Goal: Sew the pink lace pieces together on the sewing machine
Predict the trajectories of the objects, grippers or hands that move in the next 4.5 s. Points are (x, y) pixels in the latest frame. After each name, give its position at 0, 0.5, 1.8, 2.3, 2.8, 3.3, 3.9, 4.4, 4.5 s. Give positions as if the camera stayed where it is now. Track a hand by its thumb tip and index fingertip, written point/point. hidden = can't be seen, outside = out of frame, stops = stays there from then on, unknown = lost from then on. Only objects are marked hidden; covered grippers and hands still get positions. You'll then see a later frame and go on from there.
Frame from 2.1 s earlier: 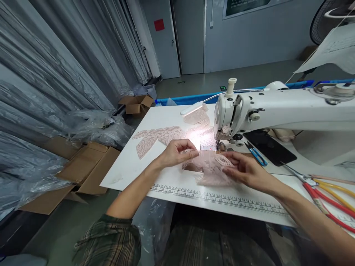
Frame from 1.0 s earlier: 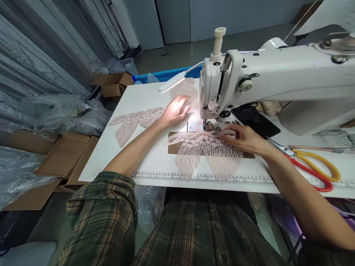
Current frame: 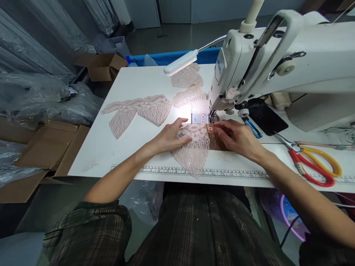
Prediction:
left hand: (192, 141)/(188, 121) (192, 138)/(184, 120) (189, 134)/(183, 117) (189, 134)/(183, 118) (189, 134)/(183, 118) (203, 133)/(204, 130) (204, 135)/(208, 132) (205, 134)/(209, 124) (205, 134)/(208, 123)
right hand: (214, 132)/(210, 127) (214, 135)/(205, 127) (218, 134)/(206, 130) (217, 144)/(204, 141) (216, 145)/(204, 142) (216, 145)/(204, 142) (216, 145)/(206, 142) (215, 140)/(207, 137) (215, 139)/(206, 136)

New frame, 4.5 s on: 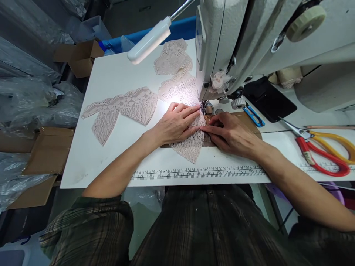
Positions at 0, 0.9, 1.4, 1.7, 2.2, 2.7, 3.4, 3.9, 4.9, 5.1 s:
pink lace piece: (189, 142) (191, 142) (193, 139) (194, 133) (194, 128) (193, 125) (186, 119) (188, 118) (185, 114) (183, 114)
left hand: (198, 130)/(201, 116) (200, 129)/(202, 124) (198, 135)/(201, 127) (198, 133)/(200, 123) (200, 126)/(202, 115) (191, 128)/(194, 120) (198, 132)/(194, 135) (197, 138)/(198, 141) (197, 140)/(194, 144) (196, 140)/(197, 141)
right hand: (209, 135)/(199, 131) (210, 136)/(201, 131) (210, 134)/(200, 128) (208, 131)/(201, 124) (208, 130)/(201, 123) (229, 132)/(216, 123) (202, 144)/(202, 136) (214, 125)/(206, 118) (211, 133)/(201, 130) (211, 131)/(201, 127)

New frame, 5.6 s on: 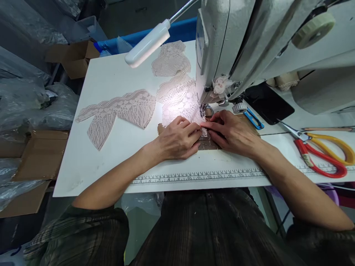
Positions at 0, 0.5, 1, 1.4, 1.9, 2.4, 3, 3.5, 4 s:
pink lace piece: (184, 112) (183, 109) (181, 107) (180, 104) (179, 99) (178, 97) (179, 95) (181, 86) (180, 96)
left hand: (200, 143)/(199, 135) (198, 140)/(200, 129) (199, 138)/(202, 125) (198, 137)/(200, 121) (199, 137)/(201, 118) (199, 137)/(201, 117) (193, 123)/(196, 104) (190, 105)/(192, 100) (151, 109)/(144, 97)
right hand: (209, 132)/(200, 127) (209, 129)/(200, 120) (210, 131)/(201, 125) (209, 128)/(202, 123) (210, 128)/(204, 125) (218, 105)/(215, 118) (220, 120)/(217, 115) (216, 125)/(214, 115) (214, 128)/(211, 116)

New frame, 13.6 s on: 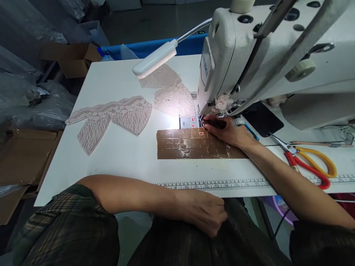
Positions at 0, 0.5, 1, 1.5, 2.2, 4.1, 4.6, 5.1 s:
pink lace piece: (112, 116) (112, 116) (112, 116) (112, 116) (108, 120) (158, 170) (195, 170) (205, 154)
left hand: (215, 217)/(206, 219) (211, 216)/(201, 220) (212, 216)/(202, 219) (223, 228)/(210, 229) (153, 116)/(143, 114) (109, 150)/(170, 139) (184, 151)/(180, 143) (183, 137)/(180, 133)
right hand: (205, 126)/(203, 122) (205, 126)/(204, 122) (205, 127)/(204, 123) (211, 123)/(209, 121) (211, 132)/(205, 122) (171, 214)/(190, 194) (214, 171)/(213, 169) (215, 140)/(216, 137)

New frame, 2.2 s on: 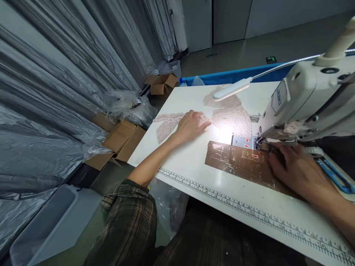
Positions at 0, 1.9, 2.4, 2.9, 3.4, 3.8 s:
pink lace piece: (176, 123) (202, 167) (235, 185) (253, 177) (257, 177) (231, 173)
left hand: (209, 126)/(201, 123) (200, 135)/(226, 146) (235, 162)/(231, 154) (235, 151)/(231, 147) (245, 171)/(240, 163) (245, 160)/(237, 149)
right hand: (269, 155)/(262, 144) (219, 201)/(235, 200) (268, 192)/(266, 194) (274, 165)/(275, 164) (282, 166)/(279, 161) (259, 149)/(249, 146)

